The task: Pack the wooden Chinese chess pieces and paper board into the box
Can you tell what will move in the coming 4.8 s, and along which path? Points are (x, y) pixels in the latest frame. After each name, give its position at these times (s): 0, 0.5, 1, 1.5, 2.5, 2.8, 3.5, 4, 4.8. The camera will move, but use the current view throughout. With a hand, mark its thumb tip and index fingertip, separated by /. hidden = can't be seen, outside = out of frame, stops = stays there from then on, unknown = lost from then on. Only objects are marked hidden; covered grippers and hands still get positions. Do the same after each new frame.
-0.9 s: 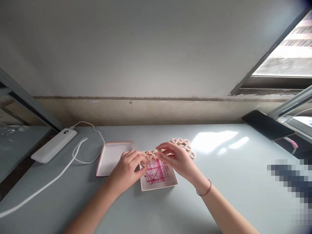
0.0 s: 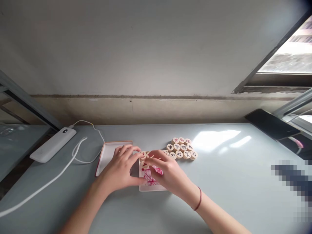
wooden chess piece with red character: (175, 140) (175, 140) (175, 140) (174, 138) (160, 163) (165, 160) (159, 162) (152, 164) (150, 163)
left hand: (144, 179)/(145, 157) (147, 198)/(148, 152) (145, 194)/(147, 154) (150, 183)/(149, 156) (150, 167)/(157, 165) (146, 176)/(149, 174) (148, 163)/(153, 158) (148, 162)/(151, 153) (147, 165)/(151, 156)
right hand: (153, 166)/(144, 164) (152, 168)/(149, 168) (153, 162)/(153, 163) (173, 140)/(173, 139) (159, 167)/(157, 166) (164, 163)/(161, 163) (164, 167)/(156, 159) (156, 168)/(152, 169) (181, 138)/(179, 134)

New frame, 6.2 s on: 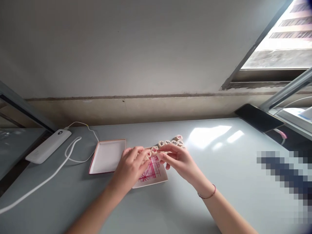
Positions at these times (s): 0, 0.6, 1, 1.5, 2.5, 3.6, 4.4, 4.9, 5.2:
wooden chess piece with red character: (160, 154) (164, 152) (156, 157) (149, 159) (147, 157) stops
wooden chess piece with red character: (179, 137) (179, 137) (179, 137) (179, 137) (177, 136) (171, 150) (157, 158) (155, 158) (155, 154)
left hand: (149, 158)/(152, 152) (151, 163)/(152, 164) (147, 160)/(149, 159) (144, 160)/(143, 149) (142, 163)/(142, 148) (156, 167)/(156, 169) (146, 163)/(149, 165) (152, 183)/(155, 185) (153, 182)/(151, 183)
right hand: (160, 155)/(158, 153) (163, 152)/(161, 150) (159, 161)/(150, 157) (155, 161)/(154, 165) (172, 137)/(174, 135) (170, 145)/(171, 147) (160, 163)/(155, 165) (159, 160)/(156, 163) (163, 147)/(160, 145)

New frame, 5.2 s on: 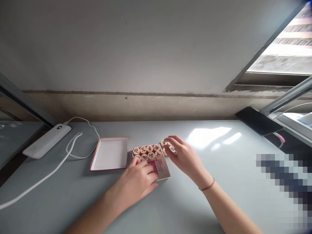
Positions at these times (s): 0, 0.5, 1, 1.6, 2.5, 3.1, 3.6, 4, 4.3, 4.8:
wooden chess piece with black character: (163, 143) (163, 143) (162, 140) (149, 154) (148, 159) (137, 165) (136, 162) (136, 162) (136, 162) hidden
wooden chess piece with black character: (170, 142) (170, 142) (170, 142) (170, 142) (170, 142) (170, 142) (170, 142) (170, 142) (171, 138) (152, 152)
left hand: (155, 181)/(153, 182) (140, 160)/(143, 147) (144, 156)/(144, 144) (145, 161)/(150, 149) (140, 174)/(141, 165) (139, 181)/(139, 148) (136, 181)/(139, 148) (136, 179)/(138, 147) (141, 163)/(142, 146) (145, 163)/(148, 161)
right hand: (166, 146)/(163, 143) (163, 143)/(161, 144) (162, 145)/(160, 144) (149, 160)/(145, 155) (151, 163)/(144, 160) (142, 169)/(143, 174) (147, 161)/(141, 159) (168, 142)/(168, 140) (166, 138)/(164, 136) (151, 155)/(150, 152)

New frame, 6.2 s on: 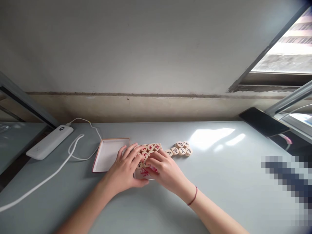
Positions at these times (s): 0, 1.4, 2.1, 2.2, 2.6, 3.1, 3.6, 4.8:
wooden chess piece with black character: (179, 144) (175, 139) (167, 152) (167, 153) (161, 157) (155, 162) stops
wooden chess piece with black character: (186, 144) (186, 144) (186, 144) (186, 144) (186, 144) (186, 144) (186, 144) (161, 157)
left hand: (144, 178)/(144, 162) (154, 164)/(160, 154) (158, 167)/(160, 168) (158, 167)/(159, 170) (155, 165)/(156, 167) (149, 164)/(152, 159) (150, 167)/(152, 151) (157, 163)/(162, 155)
right hand: (152, 166)/(149, 171) (172, 142)/(173, 135) (167, 150)/(165, 150) (167, 151)/(165, 152) (166, 161)/(159, 156) (159, 163)/(158, 167) (162, 158)/(160, 157) (159, 161)/(156, 154)

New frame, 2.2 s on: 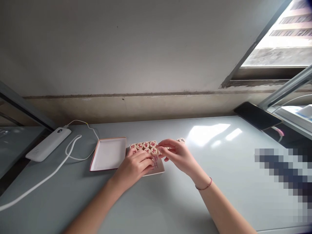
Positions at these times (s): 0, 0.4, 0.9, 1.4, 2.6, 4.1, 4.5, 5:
wooden chess piece with black character: (160, 150) (155, 154) (150, 160) stops
wooden chess piece with black character: (181, 140) (181, 140) (181, 140) (181, 140) (154, 154) (157, 157) stops
wooden chess piece with black character: hidden hidden hidden hidden hidden hidden (163, 150) (156, 152)
left hand: (152, 164)/(153, 166) (150, 162)/(151, 164) (144, 161)/(147, 157) (146, 164)/(147, 148) (151, 159)/(155, 152) (146, 164)/(145, 147) (145, 165)/(144, 147) (153, 163)/(155, 150)
right hand: (159, 148)/(159, 149) (159, 157)/(153, 153) (154, 160)/(153, 164) (156, 155)/(155, 154) (151, 157)/(149, 151) (159, 160)/(157, 161) (165, 154)/(159, 146) (155, 156)/(155, 150)

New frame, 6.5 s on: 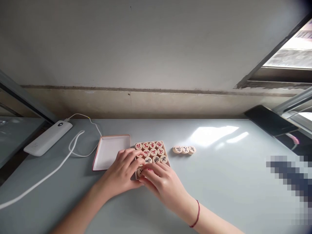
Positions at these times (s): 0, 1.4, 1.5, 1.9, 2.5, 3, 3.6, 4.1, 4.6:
wooden chess piece with black character: (178, 150) (166, 160) (168, 156) (164, 165) (152, 173) hidden hidden hidden hidden
wooden chess piece with black character: (185, 150) (185, 150) (185, 150) (185, 150) (185, 150) (185, 150) (184, 151) (166, 163) (173, 157)
left hand: (140, 174)/(143, 165) (154, 169)/(158, 165) (152, 170)/(154, 171) (155, 180)/(159, 169) (150, 177)/(152, 165) (153, 180)/(154, 172) (158, 181)/(161, 168) (157, 169)/(160, 168) (160, 178)/(162, 173)
right hand: (143, 177)/(144, 181) (165, 163)/(164, 157) (168, 160)/(166, 155) (165, 164)/(164, 161) (154, 177)/(151, 172) (177, 157)/(171, 151) (187, 154)/(183, 154) (167, 166)/(165, 162) (172, 162)/(170, 158)

